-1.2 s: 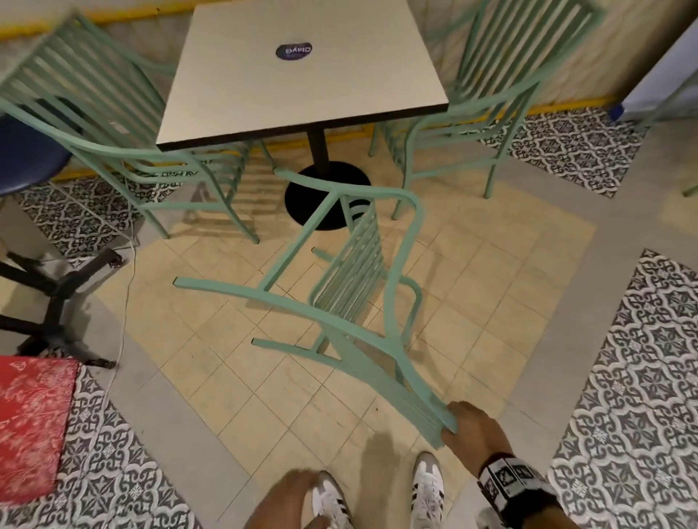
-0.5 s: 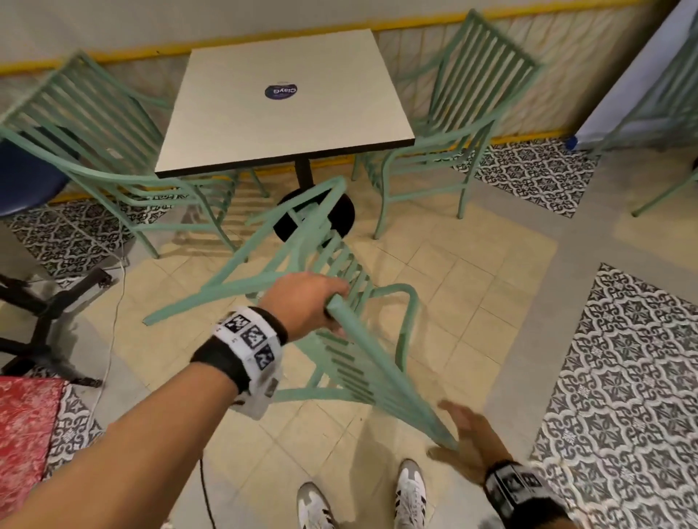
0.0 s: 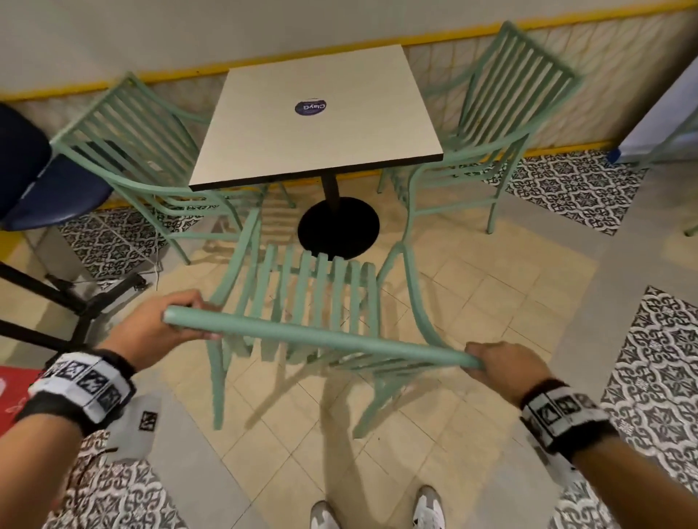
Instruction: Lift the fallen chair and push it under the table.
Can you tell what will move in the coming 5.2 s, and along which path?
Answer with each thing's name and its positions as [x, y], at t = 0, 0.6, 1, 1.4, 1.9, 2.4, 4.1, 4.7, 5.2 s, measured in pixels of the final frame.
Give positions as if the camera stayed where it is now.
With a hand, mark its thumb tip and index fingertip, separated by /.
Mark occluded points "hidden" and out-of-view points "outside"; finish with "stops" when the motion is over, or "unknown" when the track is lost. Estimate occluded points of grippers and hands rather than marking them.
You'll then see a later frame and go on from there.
green slatted metal chair: [314, 316] [315, 354] [319, 369] hidden hidden hidden hidden hidden hidden
left hand: [219, 342]/[201, 329] [207, 432]/[200, 422] [213, 459]/[208, 448] unknown
right hand: [465, 368]/[473, 364] [473, 426]/[467, 408] [476, 455]/[477, 445] unknown

